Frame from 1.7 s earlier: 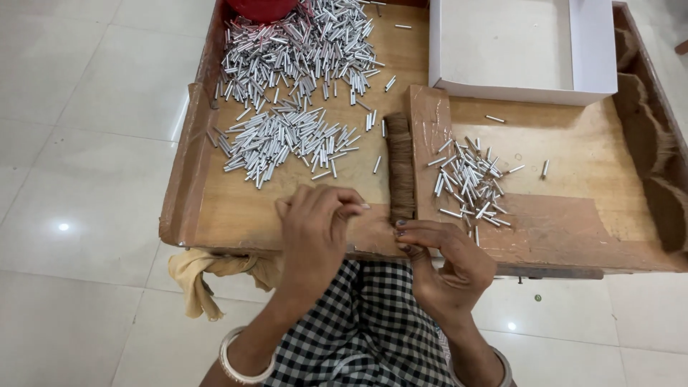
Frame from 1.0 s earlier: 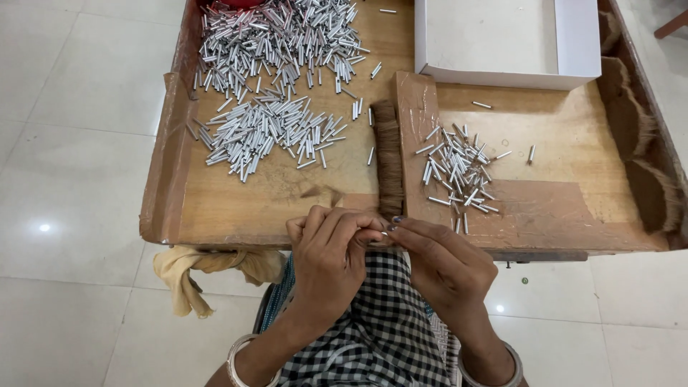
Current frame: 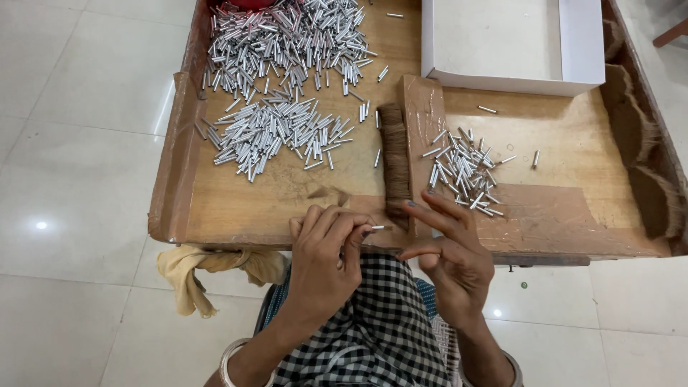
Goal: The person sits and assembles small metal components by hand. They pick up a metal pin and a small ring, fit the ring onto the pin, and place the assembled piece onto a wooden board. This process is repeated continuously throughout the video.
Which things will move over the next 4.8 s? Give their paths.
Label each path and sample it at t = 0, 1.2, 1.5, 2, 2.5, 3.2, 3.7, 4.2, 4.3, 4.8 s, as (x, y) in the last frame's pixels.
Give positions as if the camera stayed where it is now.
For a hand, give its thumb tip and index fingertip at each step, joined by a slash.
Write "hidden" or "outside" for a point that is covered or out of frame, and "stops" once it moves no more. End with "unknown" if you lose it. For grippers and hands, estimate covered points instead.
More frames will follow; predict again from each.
small silver metal tube: (377, 227) (377, 233) (356, 218) (379, 231) (437, 212) hidden hidden hidden hidden hidden
small tuft of brown bristles: hidden hidden hidden hidden hidden hidden (404, 212) (412, 227) (406, 229) (397, 234)
left hand: (368, 230)/(367, 229) (364, 230)/(364, 227) (350, 218)/(346, 215) (369, 229)/(366, 226) (387, 244)/(381, 215) (389, 224)/(379, 179) (392, 205)/(392, 187) (404, 228)/(403, 226) (395, 227)/(404, 231) (323, 179)/(318, 174)
right hand: (405, 250)/(400, 246) (412, 228)/(402, 223) (422, 230)/(415, 220) (396, 234)/(393, 219) (439, 231)/(439, 224) (403, 212)/(403, 204) (416, 220)/(417, 212) (433, 230)/(428, 220) (437, 229)/(429, 224) (426, 233)/(412, 222)

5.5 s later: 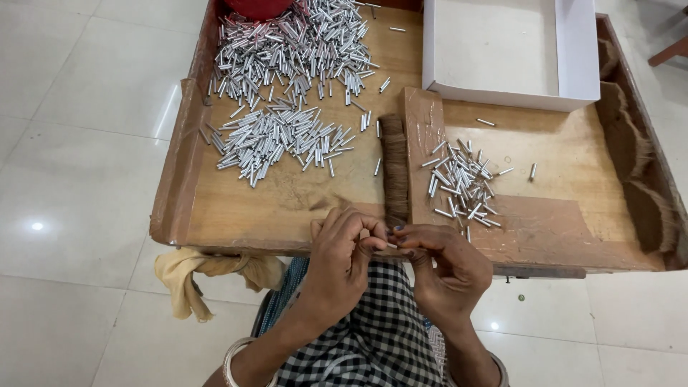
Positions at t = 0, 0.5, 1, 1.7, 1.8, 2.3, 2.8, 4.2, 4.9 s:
small tuft of brown bristles: hidden hidden hidden hidden hidden (401, 224) (410, 235) (405, 245) hidden
left hand: (379, 240)/(377, 241) (362, 237)/(366, 234) (365, 236)/(366, 236) (389, 258)/(373, 210) (386, 250)/(374, 205) (391, 223)/(391, 209) (407, 238)/(404, 234) (390, 238)/(385, 240) (377, 233)/(374, 234)
right hand: (408, 241)/(410, 238) (407, 242)/(400, 229) (405, 242)/(400, 226) (401, 227)/(406, 218) (396, 226)/(401, 217) (409, 233)/(413, 226) (416, 247)/(421, 227) (414, 242)/(417, 237) (405, 245)/(400, 229)

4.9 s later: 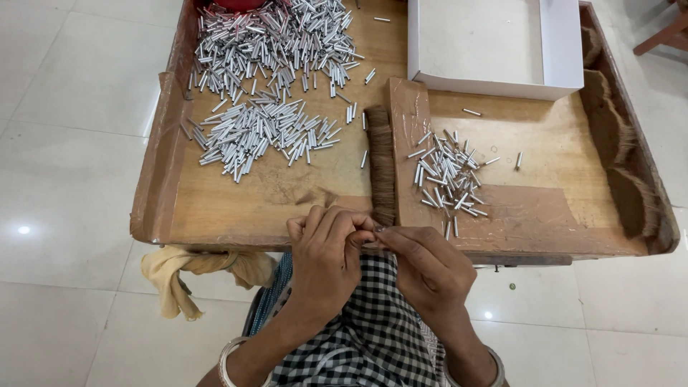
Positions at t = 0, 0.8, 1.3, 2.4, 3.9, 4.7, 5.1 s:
small silver metal tube: (377, 236) (371, 234) (385, 256) hidden hidden hidden hidden
small silver metal tube: hidden hidden hidden hidden (339, 199) (376, 239) (368, 236)
left hand: (367, 229)/(364, 230) (356, 235)/(361, 233) (373, 250)/(376, 242) (382, 224)/(385, 209) (323, 203)/(324, 197) (356, 237)/(360, 227) (354, 232)/(355, 226)
right hand: (395, 240)/(389, 224) (386, 245)/(396, 227) (403, 251)/(399, 252) (403, 235)/(411, 230) (396, 236)/(390, 230) (400, 238)/(394, 230) (387, 239)/(379, 225)

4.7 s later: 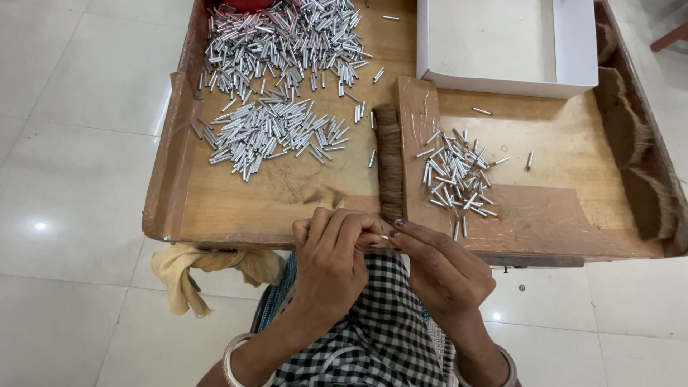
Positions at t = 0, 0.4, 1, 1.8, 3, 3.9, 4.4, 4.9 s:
small silver metal tube: (384, 238) (375, 235) (382, 253) hidden hidden hidden hidden hidden
small silver metal tube: hidden hidden hidden hidden hidden (324, 194) (387, 242) (378, 235)
small tuft of brown bristles: hidden hidden hidden (390, 214) (398, 236) (375, 239) (395, 244) hidden
left hand: (363, 236)/(367, 226) (362, 230)/(363, 224) (364, 250)/(371, 250) (380, 226)/(382, 199) (387, 236)/(394, 236) (316, 197)/(312, 197) (376, 239)/(372, 240) (362, 234)/(361, 230)
right hand: (408, 237)/(402, 229) (395, 238)/(387, 223) (403, 248)/(399, 249) (395, 221)/(399, 214) (423, 234)/(418, 230) (387, 238)/(384, 233) (414, 238)/(405, 236) (399, 241)/(390, 226)

